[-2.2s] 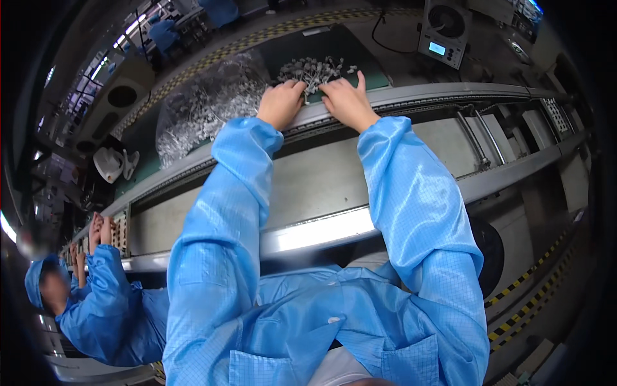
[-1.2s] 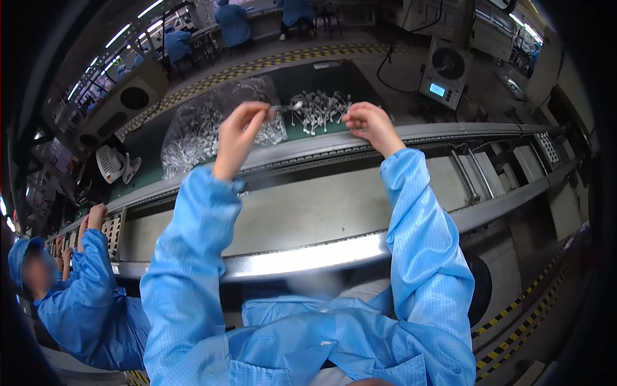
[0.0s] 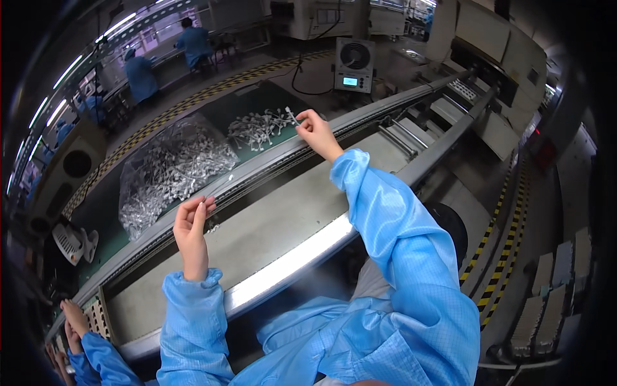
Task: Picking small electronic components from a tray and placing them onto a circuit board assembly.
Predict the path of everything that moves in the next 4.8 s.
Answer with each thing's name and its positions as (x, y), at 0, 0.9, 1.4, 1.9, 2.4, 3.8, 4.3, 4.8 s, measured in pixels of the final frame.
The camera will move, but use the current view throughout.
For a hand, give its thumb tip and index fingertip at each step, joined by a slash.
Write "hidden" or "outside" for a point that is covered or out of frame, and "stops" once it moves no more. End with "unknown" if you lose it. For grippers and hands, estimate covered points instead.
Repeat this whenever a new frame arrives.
short wire with white connector: (222, 188) hidden hidden hidden (319, 171) (324, 191) (326, 187) (313, 181)
short wire with white connector: (292, 118) (293, 110) hidden hidden hidden (328, 104) (318, 111) (320, 110)
left hand: (200, 206)/(203, 198) (204, 202)/(203, 196) (227, 187)/(226, 178) (254, 191)/(261, 180) (300, 189)/(310, 179) (303, 212)/(313, 202) (307, 210)/(317, 200) (292, 202)/(303, 192)
right hand: (296, 128)/(298, 119) (305, 121)/(306, 113) (258, 142)/(261, 136) (272, 143)/(274, 139) (294, 144)/(293, 141) (343, 105)/(342, 102) (333, 110)/(332, 107) (332, 107)/(330, 102)

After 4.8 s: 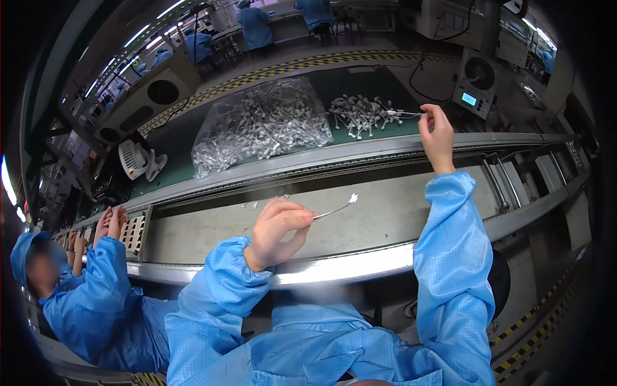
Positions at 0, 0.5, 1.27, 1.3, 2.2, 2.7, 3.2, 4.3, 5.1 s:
short wire with white connector: (335, 209) (334, 203) hidden hidden hidden hidden hidden (205, 184) (208, 188)
short wire with white connector: (407, 114) (407, 114) (406, 119) (406, 119) (353, 119) (255, 159) (238, 179) (242, 184) (242, 184)
left hand: (301, 222)/(309, 220) (304, 215)/(312, 210) (159, 229)/(156, 231) (159, 230)/(157, 231) (202, 175)/(202, 173) (208, 181)/(208, 179) (210, 184)/(208, 180) (214, 204)/(216, 203) (210, 207)/(213, 204)
right hand: (424, 116)/(423, 108) (426, 113)/(425, 105) (424, 118)/(422, 113) (423, 118)/(421, 113) (365, 120)/(367, 114) (266, 163)/(266, 155) (248, 200)/(251, 196) (274, 162)/(269, 155) (318, 116)/(316, 112)

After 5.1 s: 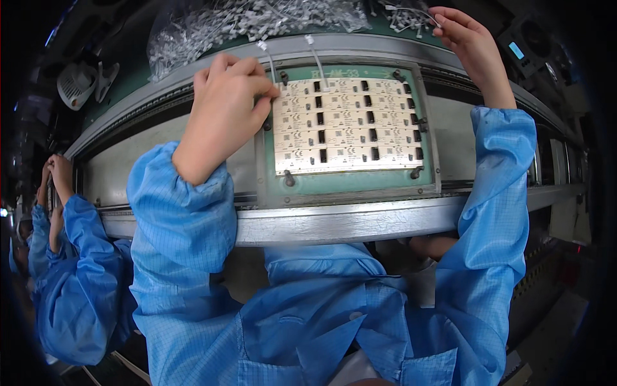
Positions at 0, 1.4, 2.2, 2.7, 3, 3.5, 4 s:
short wire with white connector: (272, 66) (285, 67) stops
short wire with white connector: (416, 12) (360, 41) (376, 59) (368, 62) stops
short wire with white connector: hidden (298, 29) (311, 43) (273, 53) (279, 62) (280, 67) (291, 68)
left hand: (267, 97)/(270, 93) (297, 27)/(288, 26) (300, 46)/(311, 40) (285, 88)/(282, 83) (282, 110)/(281, 104) (276, 111)/(276, 108) (284, 113)/(288, 107)
right hand: (439, 19)/(430, 12) (383, 62)/(388, 60) (394, 90)/(393, 85) (406, 62)/(400, 56) (419, 33)/(429, 33) (442, 18)/(448, 21) (448, 21)/(455, 24)

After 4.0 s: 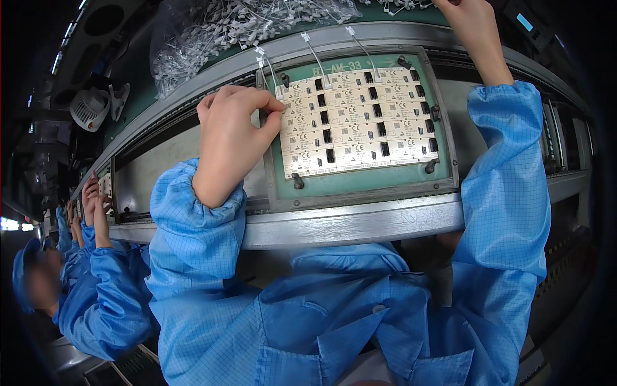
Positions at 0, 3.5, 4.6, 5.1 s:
short wire with white connector: (272, 70) (284, 75) hidden hidden
short wire with white connector: hidden hidden outside (450, 3)
left hand: (272, 116)/(275, 109) (278, 133)/(282, 118) (313, 41)/(311, 28) (362, 4)/outside

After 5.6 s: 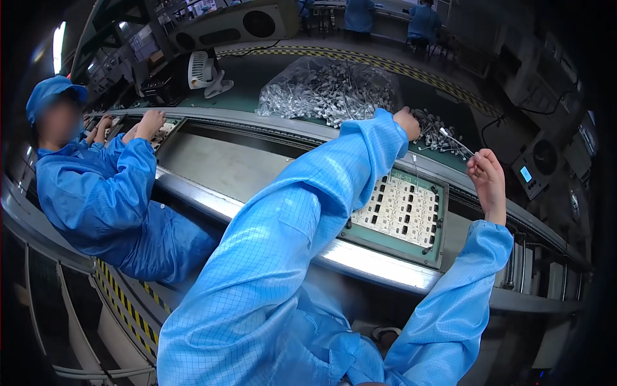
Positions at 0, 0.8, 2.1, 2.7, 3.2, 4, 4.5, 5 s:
short wire with white connector: (459, 144) (426, 147) hidden (399, 183) stops
short wire with white connector: hidden (407, 127) (353, 140) (356, 141) (370, 156) (373, 176) (375, 166) hidden
left hand: (409, 133)/(406, 132) (403, 136)/(403, 130) (362, 169)/(368, 162) (364, 171)/(369, 165) (359, 179)/(362, 176) (361, 196)/(363, 193) (363, 193)/(365, 191) (391, 171)/(393, 166)
right hand: (478, 154)/(476, 154) (440, 152)/(438, 148) (404, 201)/(406, 199) (405, 200)/(406, 198) (409, 207)/(405, 202) (431, 142)/(433, 141) (466, 136)/(467, 139) (469, 167)/(466, 167)

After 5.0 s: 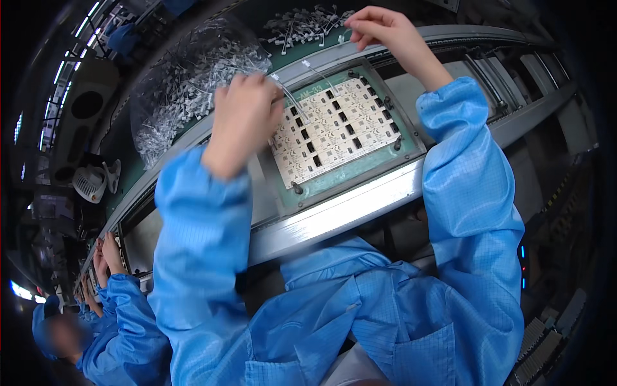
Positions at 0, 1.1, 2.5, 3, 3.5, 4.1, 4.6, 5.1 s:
short wire with white connector: (342, 31) (327, 83) stops
short wire with white connector: hidden (240, 106) (265, 141) (266, 141) (266, 141) (266, 141) (266, 141) hidden
short wire with white connector: hidden hidden hidden (340, 22) (325, 34) (331, 94) (328, 97) (334, 96)
short wire with white connector: hidden hidden hidden hidden hidden (288, 19) (266, 31) (309, 102)
left hand: (276, 104)/(276, 97) (243, 117)/(244, 103) (274, 169)/(271, 167) (278, 173)/(273, 165) (285, 43)/(286, 38) (278, 18)/(277, 19) (256, 28)/(257, 21) (311, 130)/(312, 126)
right hand: (353, 25)/(350, 28) (351, 99)/(350, 94) outside outside (343, 49)/(346, 46) (359, 114)/(360, 109) (366, 120)/(355, 117) (338, 33)/(349, 25)

